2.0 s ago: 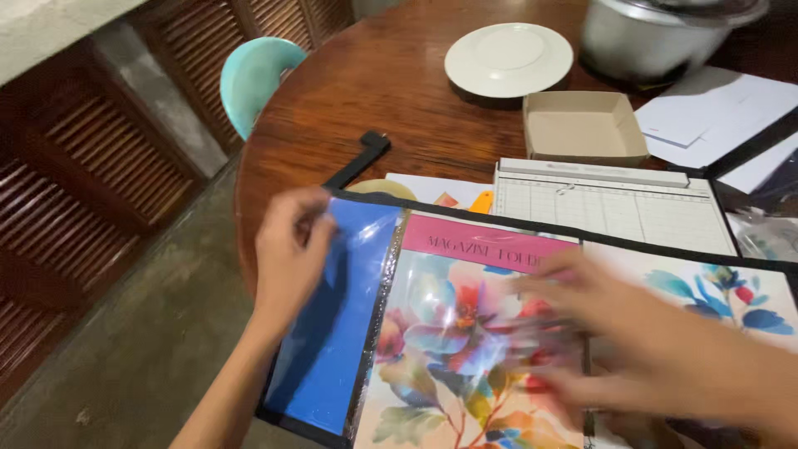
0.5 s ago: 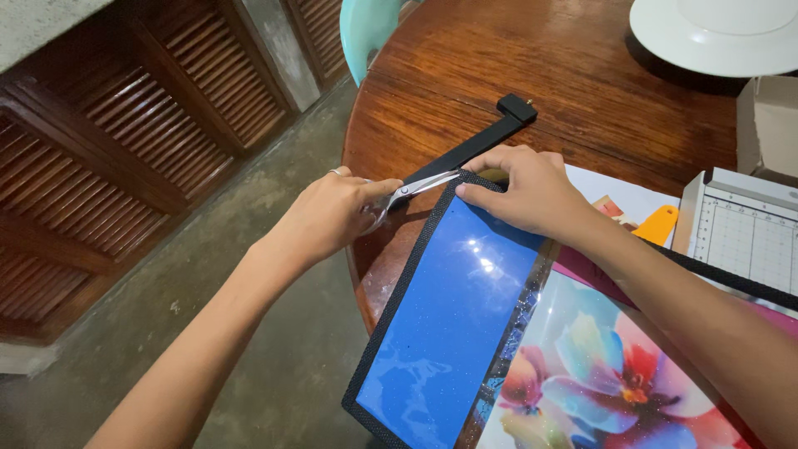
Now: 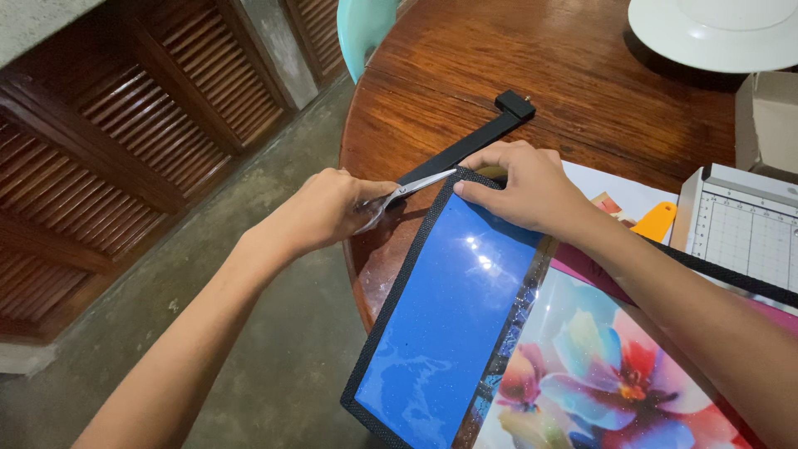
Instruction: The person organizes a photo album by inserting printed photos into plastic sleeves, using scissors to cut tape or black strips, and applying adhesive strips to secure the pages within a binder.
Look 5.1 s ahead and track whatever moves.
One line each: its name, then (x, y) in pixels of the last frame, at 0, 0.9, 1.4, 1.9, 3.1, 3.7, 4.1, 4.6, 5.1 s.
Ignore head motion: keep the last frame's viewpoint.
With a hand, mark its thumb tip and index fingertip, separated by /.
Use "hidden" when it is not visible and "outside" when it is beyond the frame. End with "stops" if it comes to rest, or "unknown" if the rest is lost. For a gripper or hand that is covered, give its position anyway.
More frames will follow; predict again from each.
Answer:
black-edged floral folder with plastic sleeves: (611, 368) (591, 355) (543, 375) (507, 388) (621, 381) (668, 428) outside (759, 428) hidden
left hand: (376, 214)/(405, 187) (383, 207)/(379, 210) (324, 403)/(349, 408) outside/(337, 431) (513, 401)/(518, 322) (399, 305)/(378, 284) (380, 307)/(370, 292) (132, 163)/(153, 171) unknown
right hand: (460, 190)/(462, 174) (513, 104)/(496, 130) (428, 266)/(398, 212) (395, 357)/(368, 306) (580, 129)/(544, 82) (711, 424)/(723, 320) outside outside outside

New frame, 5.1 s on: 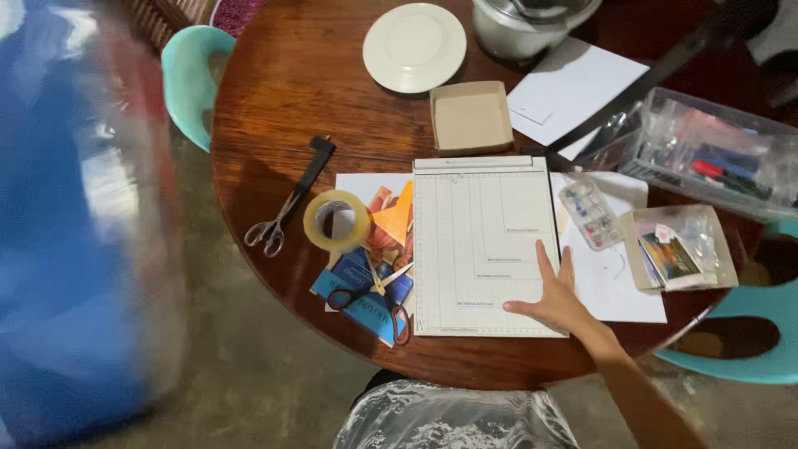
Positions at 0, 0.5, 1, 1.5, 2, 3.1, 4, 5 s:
black-edged floral folder with plastic sleeves: (75, 224) (370, 238) (386, 218) (417, 244) stops
clear bag with many adhesive strips: hidden hidden (749, 169) (757, 191) (595, 215) (577, 238) stops
clear bag with a few adhesive strips: hidden hidden hidden hidden outside (595, 282) (673, 301) (601, 289)
left hand: (128, 257)/(114, 205) (472, 281)/(465, 231) (503, 277)/(492, 238) (768, 208)/(742, 190) (682, 221)/(644, 202) (585, 303)/(590, 295) (607, 305)/(608, 305) (553, 304)/(557, 300)
right hand: (506, 311)/(543, 243) (528, 309)/(551, 253) (746, 168)/(771, 160) outside outside (624, 270)/(601, 259) (742, 292)/(687, 275) (659, 392)/(648, 305)

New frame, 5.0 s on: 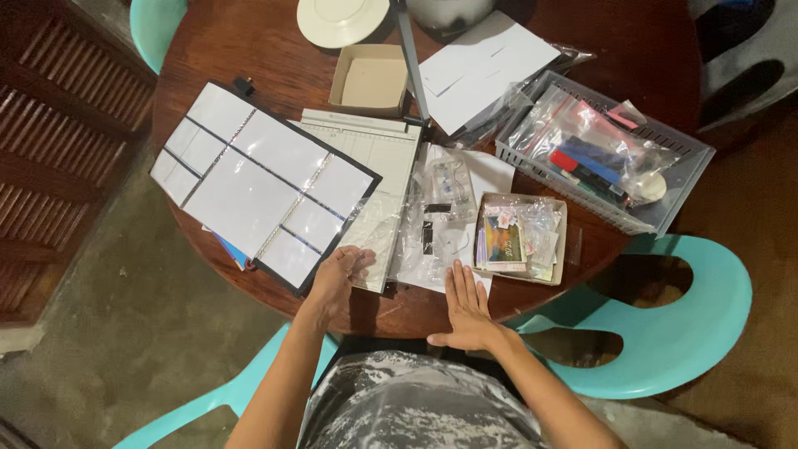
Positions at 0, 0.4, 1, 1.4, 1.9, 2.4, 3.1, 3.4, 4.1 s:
clear bag with many adhesive strips: (418, 206) (418, 206) hidden hidden hidden hidden (433, 218) (475, 177) (566, 203)
clear bag with a few adhesive strips: (405, 249) (407, 249) (401, 234) (372, 194) (365, 200) (333, 199) (338, 182) (374, 197) (442, 174)
left hand: (353, 254)/(359, 252) (355, 260)/(363, 259) (353, 227)/(355, 233) (317, 158)/(319, 163) (307, 170)/(311, 175) (264, 165)/(274, 168) (275, 154)/(280, 148) (318, 171)/(324, 161) (378, 200)/(380, 174)
right hand: (432, 343)/(451, 271) (433, 353)/(449, 277) (423, 247)/(452, 227) (420, 220)/(419, 196) (408, 217)/(401, 198) (382, 229)/(384, 213) (415, 236)/(428, 220) (472, 215)/(480, 203) (524, 241)/(528, 229)

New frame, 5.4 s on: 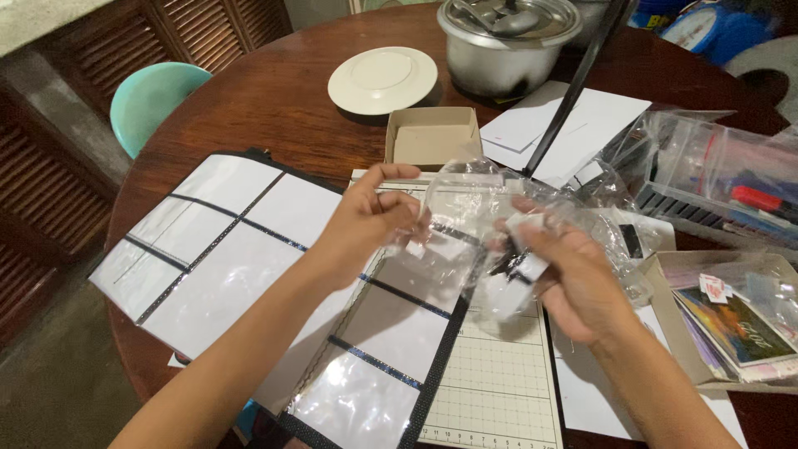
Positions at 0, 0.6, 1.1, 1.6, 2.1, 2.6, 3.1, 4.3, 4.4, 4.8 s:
clear bag with many adhesive strips: (499, 249) (518, 252) (522, 251) (521, 273) (502, 288) (494, 272) (497, 267) (606, 224) (633, 211) (625, 201)
black adhesive strip with white backing: hidden hidden hidden hidden hidden hidden hidden hidden (449, 239) (419, 251)
black adhesive strip with white backing: hidden hidden hidden hidden hidden hidden hidden (478, 225) (445, 253) (421, 265)
left hand: (408, 201)/(411, 174) (438, 217)/(443, 192) (420, 222)/(426, 212) (465, 277)/(501, 262) (481, 286)/(485, 262) (463, 229)/(454, 221) (483, 228)/(482, 222) (459, 206)/(449, 206) (438, 235)/(429, 235) (410, 254)/(406, 257)
right hand: (524, 230)/(516, 214) (558, 212)/(544, 218) (581, 207)/(548, 218) (559, 216)/(508, 203) (579, 235)/(520, 190) (497, 271)/(488, 215) (498, 262)/(496, 227) (609, 210)/(615, 188) (622, 213)/(632, 197) (635, 228)/(649, 226)

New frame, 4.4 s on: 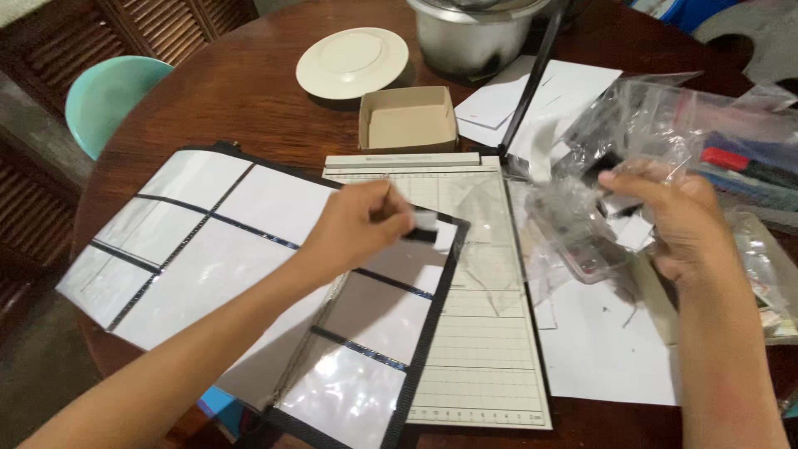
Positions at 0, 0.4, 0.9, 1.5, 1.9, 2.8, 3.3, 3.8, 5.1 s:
black-edged floral folder with plastic sleeves: (262, 287) (262, 287) (262, 287) (262, 287) (262, 287) (262, 287) (226, 316) hidden (284, 272)
clear bag with many adhesive strips: (605, 181) (605, 173) (620, 178) (580, 218) stops
black adhesive strip with white backing: (424, 221) (396, 235) (394, 222) (436, 236) (468, 227) (386, 238) (362, 234) (391, 222) (322, 247)
black adhesive strip with white backing: (421, 236) (400, 249) (408, 231) (428, 234) (442, 236) hidden hidden hidden (435, 254)
left hand: (413, 217)/(404, 218) (388, 239)/(384, 242) (383, 222)/(382, 230) (433, 235)/(435, 249) (443, 244)/(438, 249) (180, 261)/(194, 231) (103, 256)/(111, 205) unknown
right hand: (596, 184)/(606, 168) (612, 199)/(626, 197) (618, 175)/(664, 173) (482, 245)/(481, 209) (475, 235)/(468, 221) (389, 240)/(380, 253) (364, 233)/(363, 249) (391, 218)/(389, 233) (324, 258)/(329, 265)

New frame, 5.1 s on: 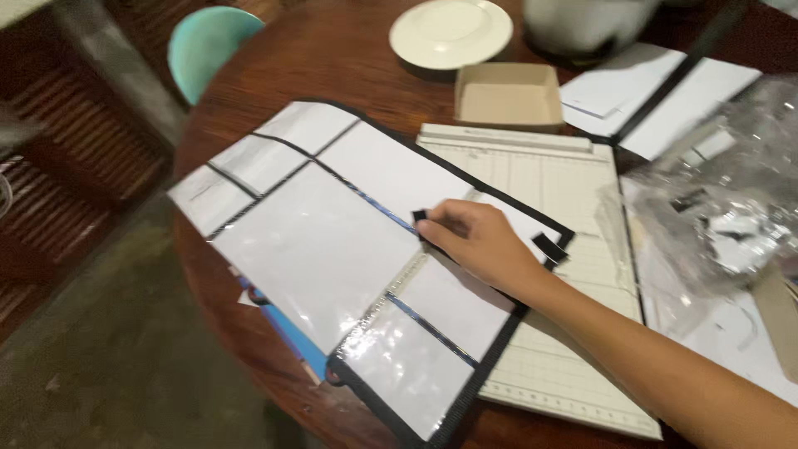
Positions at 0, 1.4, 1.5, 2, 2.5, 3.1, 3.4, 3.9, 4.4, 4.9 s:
clear-handled scissors: hidden (510, 273) (510, 274) (517, 272) (516, 274) (508, 280) (512, 283) (512, 281) (504, 248) (696, 368)
black adhesive strip with white backing: (420, 221) (566, 263) (566, 263) (570, 268) (573, 270) (561, 278) (551, 286) (560, 280) (602, 223) (707, 193)
left hand: (58, 207)/(48, 180) (481, 312)/(517, 250) (482, 309)/(521, 251) (487, 307)/(526, 249) (479, 310)/(523, 253) (469, 313)/(514, 262) (475, 315)/(515, 263) (471, 316)/(511, 267) (495, 294)/(506, 249) (649, 388)/(653, 383)
right hand: (423, 232)/(423, 240) (570, 282)/(557, 269) (569, 282)/(556, 270) (576, 281)/(561, 270) (577, 283)/(563, 274) (569, 288)/(556, 281) (562, 296)/(549, 287) (564, 291)/(552, 288) (629, 229)/(590, 211) (724, 202)/(707, 181)

